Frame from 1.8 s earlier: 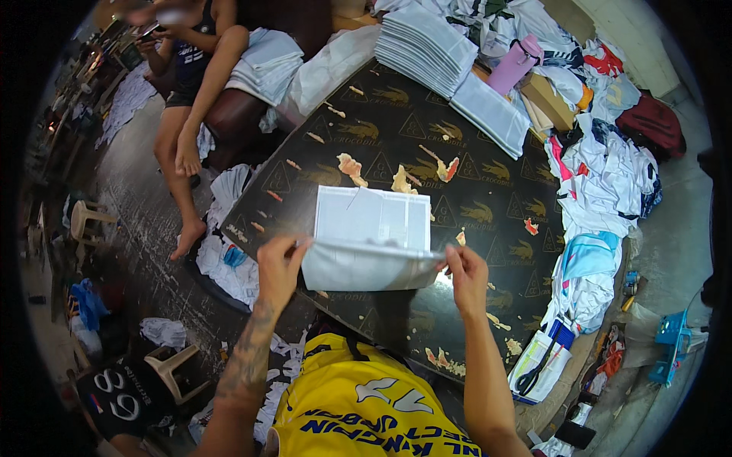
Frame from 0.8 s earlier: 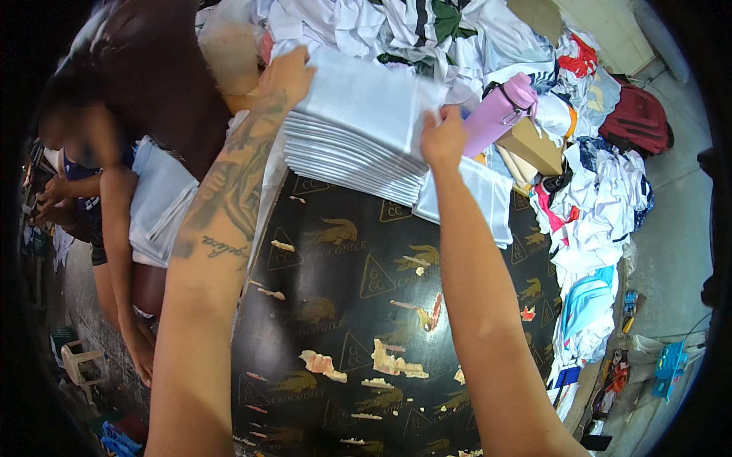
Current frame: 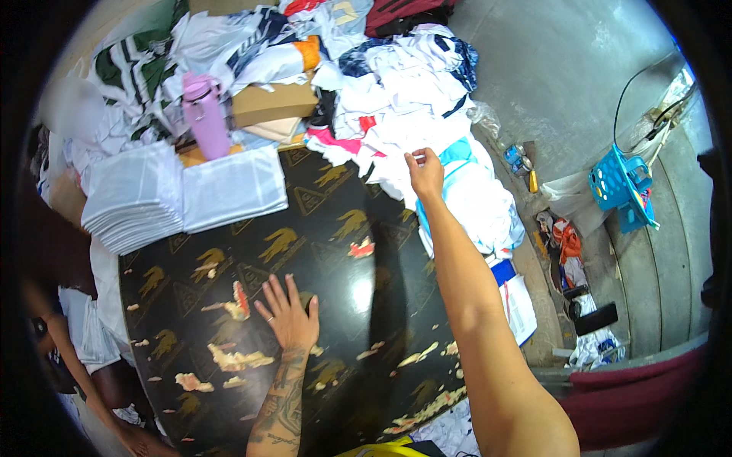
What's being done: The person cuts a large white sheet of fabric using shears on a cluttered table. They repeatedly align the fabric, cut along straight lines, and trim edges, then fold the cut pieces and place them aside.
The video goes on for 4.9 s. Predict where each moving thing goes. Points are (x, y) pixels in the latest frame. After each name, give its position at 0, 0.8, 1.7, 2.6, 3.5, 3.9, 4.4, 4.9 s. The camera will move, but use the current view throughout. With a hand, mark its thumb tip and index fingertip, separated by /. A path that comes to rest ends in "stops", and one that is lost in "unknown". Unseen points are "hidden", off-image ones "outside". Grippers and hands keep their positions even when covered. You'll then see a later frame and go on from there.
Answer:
white fabric sheet with navy FAX 9 jersey print: (406, 126) (392, 190) outside (279, 366) (265, 391) (284, 415) (305, 422) (267, 403)
large black-handled shears: (500, 327) (500, 327) (500, 327) (500, 327) (498, 304) (479, 410) (410, 421) (364, 417)
right hand: (405, 155)/(415, 156) (367, 336)/(368, 333) (541, 329)/(574, 314) (367, 417)/(383, 383) (500, 326)/(506, 317) (495, 424)/(487, 409) (432, 444)/(446, 430) (375, 443)/(390, 424)

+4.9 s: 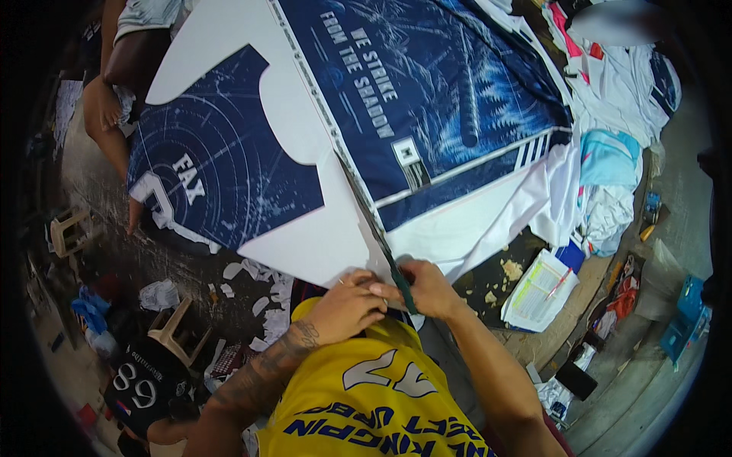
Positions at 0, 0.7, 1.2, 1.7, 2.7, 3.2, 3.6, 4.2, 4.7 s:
white fabric sheet with navy FAX 9 jersey print: (303, 143) (290, 129) (267, 110) (209, 153) (213, 184) (146, 185) (356, 162) (351, 133) (385, 106)
fabric piece with navy WE STRIKE print: hidden hidden hidden (394, 37) (535, 150) (629, 101) stops
large black-handled shears: (387, 251) (332, 135) (282, 44) (321, 21) (519, 249) (542, 295) stops
left hand: (379, 318)/(380, 310) (389, 306)/(385, 300) (359, 259)/(359, 263) (281, 226)/(290, 199) (248, 249)/(232, 240) (175, 97)/(190, 52) (211, 169)/(191, 140) (239, 27)/outside (227, 36)/(224, 25)
right hand: (370, 291)/(391, 284) (308, 180)/(352, 203) (257, 66)/(301, 102) (303, 69)/(348, 96) (596, 211)/(627, 196) (327, 289)/(336, 272) (482, 309)/(491, 305) (481, 154)/(507, 137) (542, 183)/(549, 181)

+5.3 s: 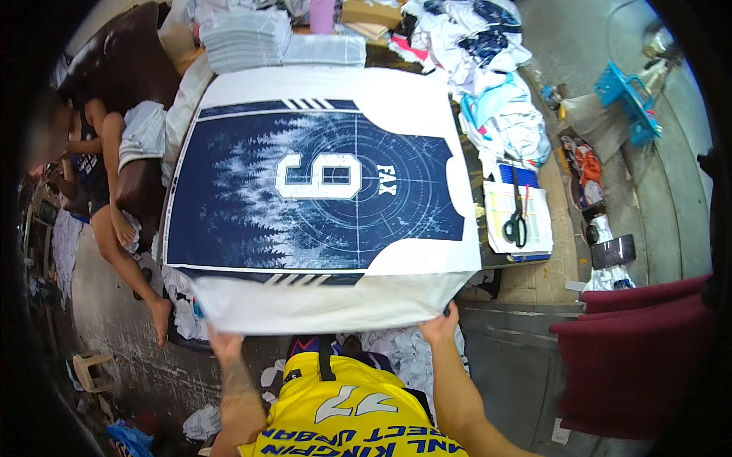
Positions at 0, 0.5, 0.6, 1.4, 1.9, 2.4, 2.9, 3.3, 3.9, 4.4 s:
white fabric sheet with navy FAX 9 jersey print: (320, 189) (330, 205) (332, 199) (317, 168) (317, 147) (326, 168) (319, 173) (303, 175) (320, 169) (354, 174)
left hand: (208, 320)/(221, 310) (115, 260)/(116, 248) (139, 232)/(144, 233) (200, 121)/(190, 125) (204, 130)/(186, 120) (386, 265)/(397, 242) (228, 254)/(203, 241) (213, 187)/(207, 172) (235, 132)/(232, 107) (417, 176)/(420, 167)
right hand: (451, 300)/(433, 293) (523, 269)/(538, 253) (501, 251)/(508, 249) (445, 115)/(449, 122) (441, 116)/(447, 117) (451, 230)/(456, 239) (475, 248)/(480, 252) (420, 180)/(411, 159) (474, 249)/(485, 251) (465, 255)/(470, 266)

